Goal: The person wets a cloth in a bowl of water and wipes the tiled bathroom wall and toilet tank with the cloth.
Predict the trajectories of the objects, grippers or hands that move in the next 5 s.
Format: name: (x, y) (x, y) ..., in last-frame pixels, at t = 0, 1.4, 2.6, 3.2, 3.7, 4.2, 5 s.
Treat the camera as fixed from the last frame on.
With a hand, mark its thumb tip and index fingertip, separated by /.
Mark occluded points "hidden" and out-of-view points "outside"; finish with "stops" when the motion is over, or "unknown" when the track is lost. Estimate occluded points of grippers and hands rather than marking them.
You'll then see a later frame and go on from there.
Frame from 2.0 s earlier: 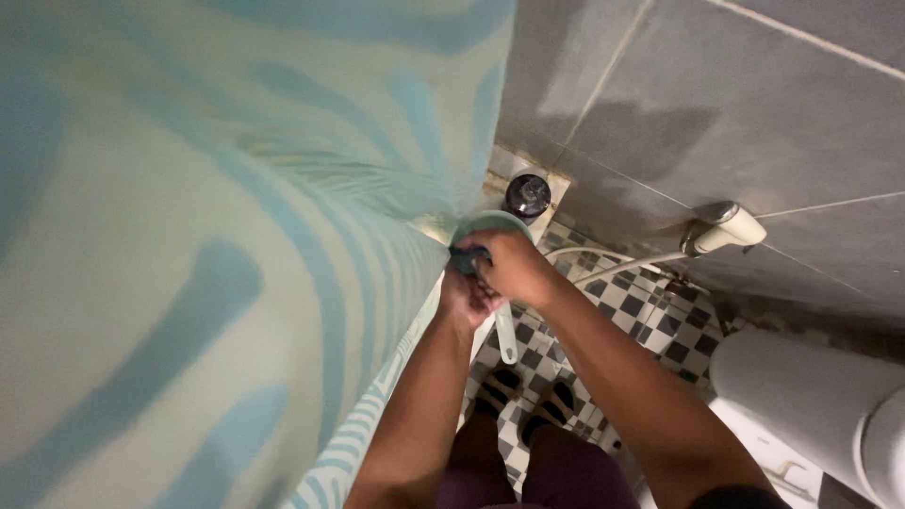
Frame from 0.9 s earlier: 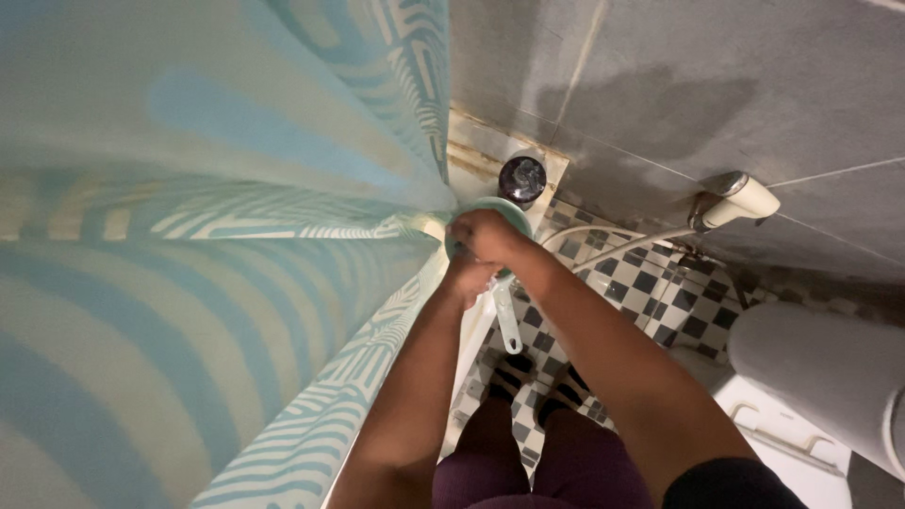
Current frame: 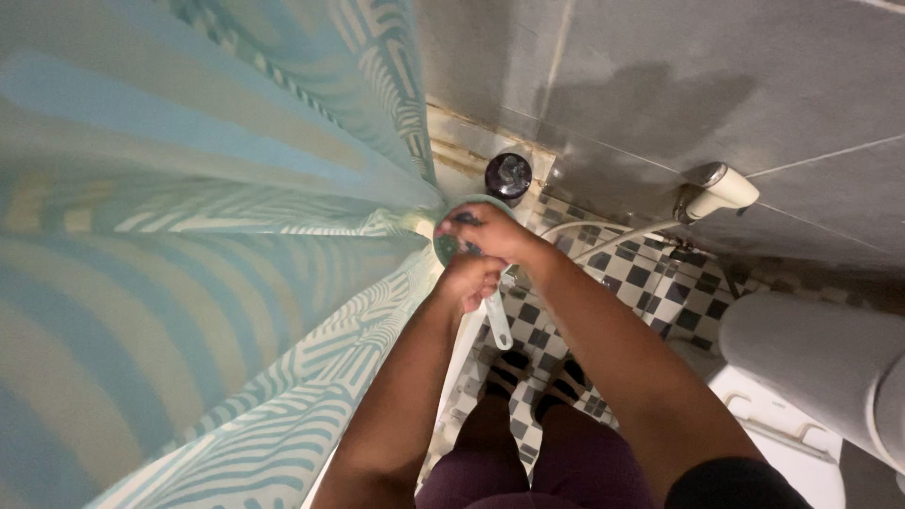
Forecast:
dark gray cloth: (468, 235) (747, 449) outside outside outside outside outside
left hand: (503, 264)/(498, 264) (701, 441)/(708, 401) outside outside outside (768, 407)/(760, 342) outside/(870, 491)
right hand: (445, 229)/(441, 233) (792, 481)/(802, 477) outside outside outside outside outside/(815, 476)

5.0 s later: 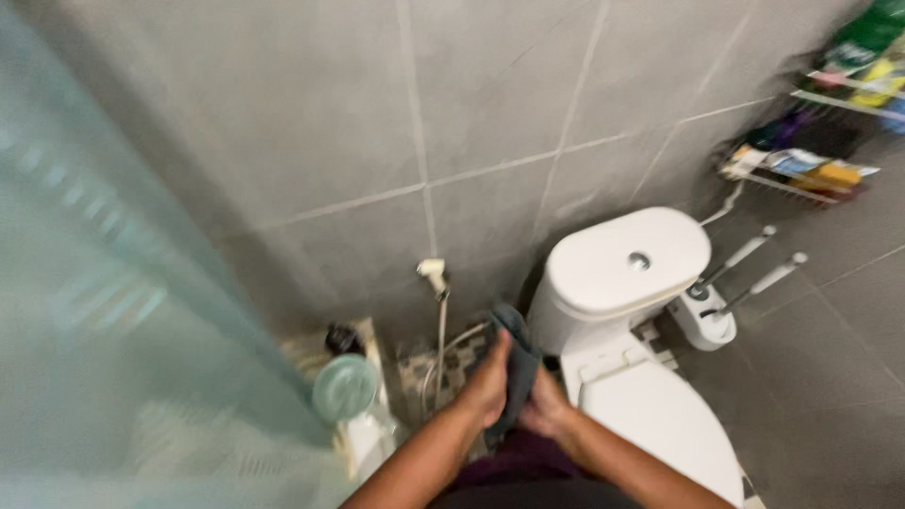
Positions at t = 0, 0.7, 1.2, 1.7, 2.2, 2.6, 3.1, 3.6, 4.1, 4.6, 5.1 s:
dark gray cloth: (518, 365) (621, 30) outside (732, 105) (729, 102) (610, 33) (759, 75) (564, 117) (708, 137) (600, 167) (636, 95)
left hand: (493, 332)/(517, 335) (545, 81)/(565, 21) (547, 74)/(568, 19) (544, 72)/(561, 16) (549, 68)/(561, 11) (532, 72)/(534, 14) (529, 67)/(532, 12) (526, 61)/(531, 4) (530, 68)/(538, 10) stops
right hand: (526, 343)/(493, 347) (582, 62)/(640, 1) outside (699, 126)/(744, 94) (737, 85)/(751, 102) (559, 59)/outside (734, 79)/(777, 61) (533, 137)/(566, 89) (698, 132)/(732, 134) (575, 190)/(588, 152) (600, 110)/(655, 82)

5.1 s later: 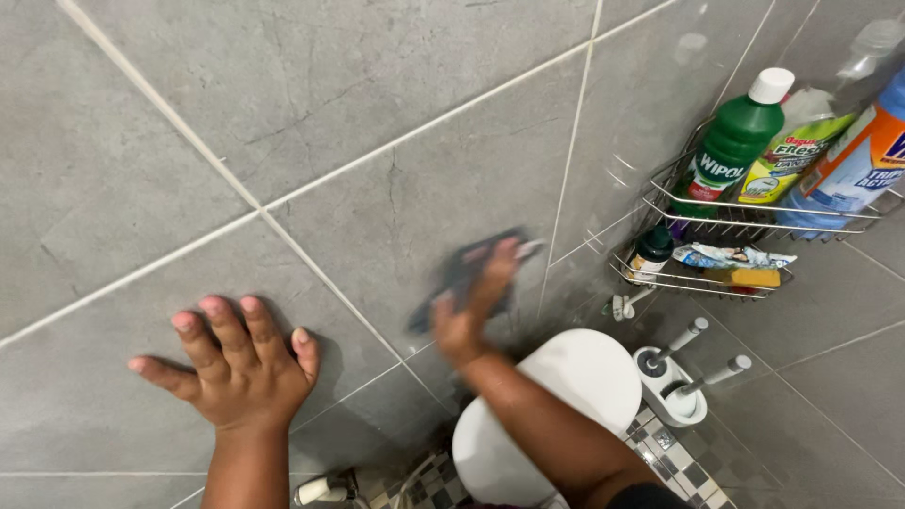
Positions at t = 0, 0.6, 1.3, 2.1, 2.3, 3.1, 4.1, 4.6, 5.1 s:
dark gray cloth: (470, 279) (574, 200) (648, 132) (756, 35) (577, 151) (649, 128) (375, 217) (517, 281) (372, 211)
left hand: (291, 339)/(246, 297) (297, 343)/(251, 308) (297, 347)/(249, 313) (286, 342)/(237, 307) (287, 340)/(241, 304) (283, 351)/(238, 310) (281, 342)/(231, 303) (281, 344)/(228, 310) (291, 348)/(244, 313)
right hand: (434, 302)/(483, 264) (554, 204)/(609, 190) (634, 131)/(683, 126) (726, 45)/(776, 14) (562, 159)/(615, 153) (623, 147)/(669, 119) (320, 265)/(355, 183) (481, 309)/(520, 261) (295, 242)/(304, 167)

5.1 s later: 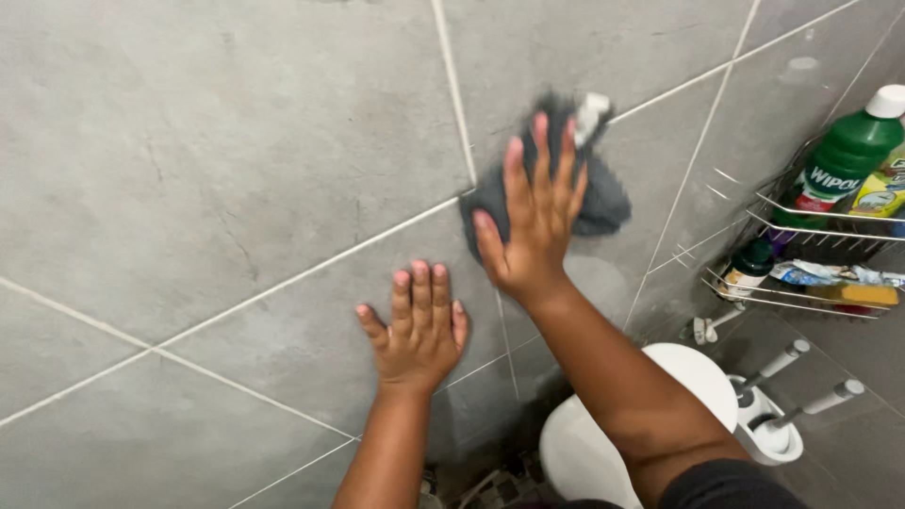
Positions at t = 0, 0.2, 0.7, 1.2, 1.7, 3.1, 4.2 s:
dark gray cloth: (549, 184) (544, 292) (547, 158) (551, 300) (644, 148) (589, 275) (594, 231)
right hand: (478, 209)/(507, 148) (494, 315)/(511, 281) (490, 175)/(528, 111) (542, 291)/(581, 262) (576, 189)/(618, 116) (579, 269)/(615, 244) (540, 265)/(573, 223)

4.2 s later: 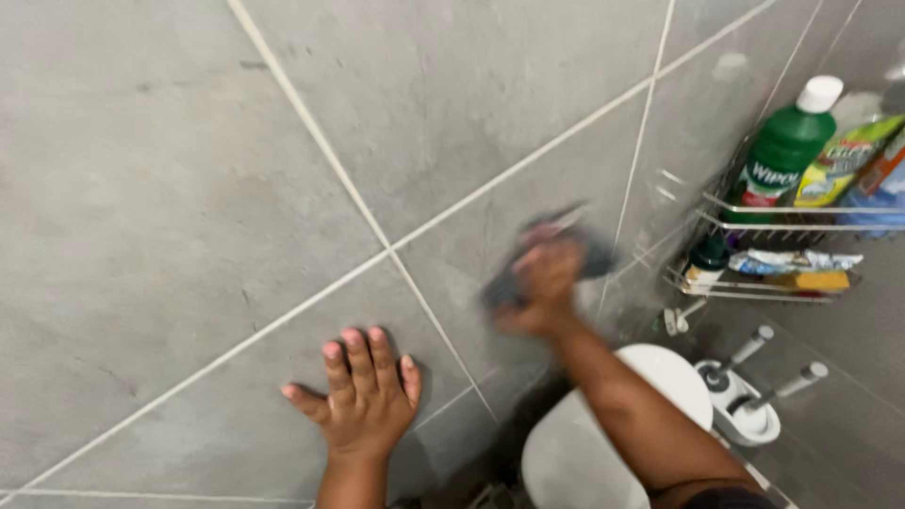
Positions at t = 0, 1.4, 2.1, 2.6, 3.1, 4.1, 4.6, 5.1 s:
dark gray cloth: (549, 260) (652, 167) (581, 262) (632, 247) (474, 319) (517, 182) (538, 330) (562, 275)
left hand: (402, 358)/(370, 329) (405, 365)/(372, 333) (396, 351)/(370, 317) (403, 350)/(372, 317) (393, 370)/(366, 338) (388, 371)/(355, 336) stops
right hand: (499, 299)/(524, 257) (644, 152)/(696, 125) (566, 258)/(614, 229) (634, 237)/(663, 215) (421, 332)/(471, 273) (441, 211)/(467, 126) (491, 352)/(508, 310) (515, 291)/(541, 242)

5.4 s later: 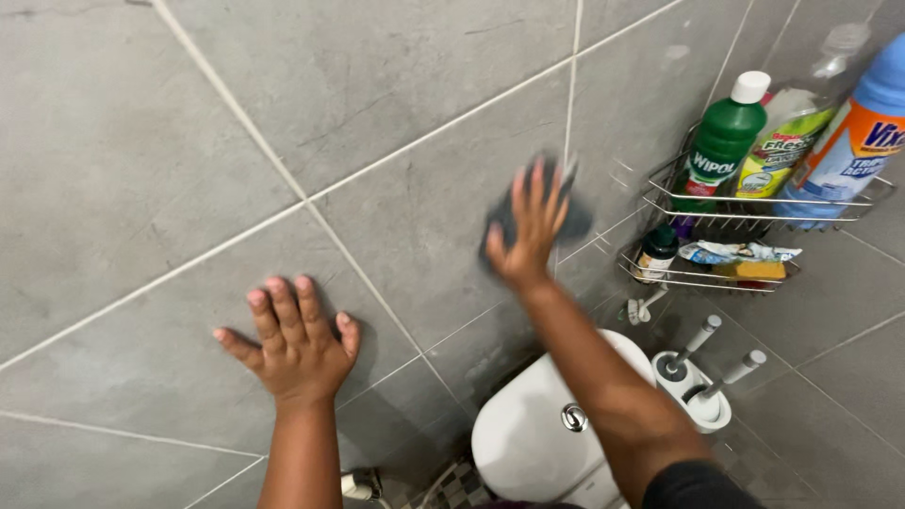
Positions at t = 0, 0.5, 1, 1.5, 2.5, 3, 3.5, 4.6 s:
dark gray cloth: (533, 218) (570, 232) (497, 199) (592, 121) (560, 235) (474, 299) (620, 300) (633, 333)
left hand: (336, 312)/(299, 276) (333, 311)/(295, 274) (337, 313)/(298, 275) (332, 321)/(289, 285) (324, 333)/(257, 313) (336, 321)/(280, 296) (478, 386)/(481, 351) (521, 411)/(484, 368)
right hand: (493, 225)/(520, 174) (564, 218)/(605, 193) (453, 245)/(451, 195) (558, 127)/(596, 85) (515, 268)/(551, 228) (450, 327)/(461, 286) (623, 294)/(625, 274) (622, 324)/(638, 311)

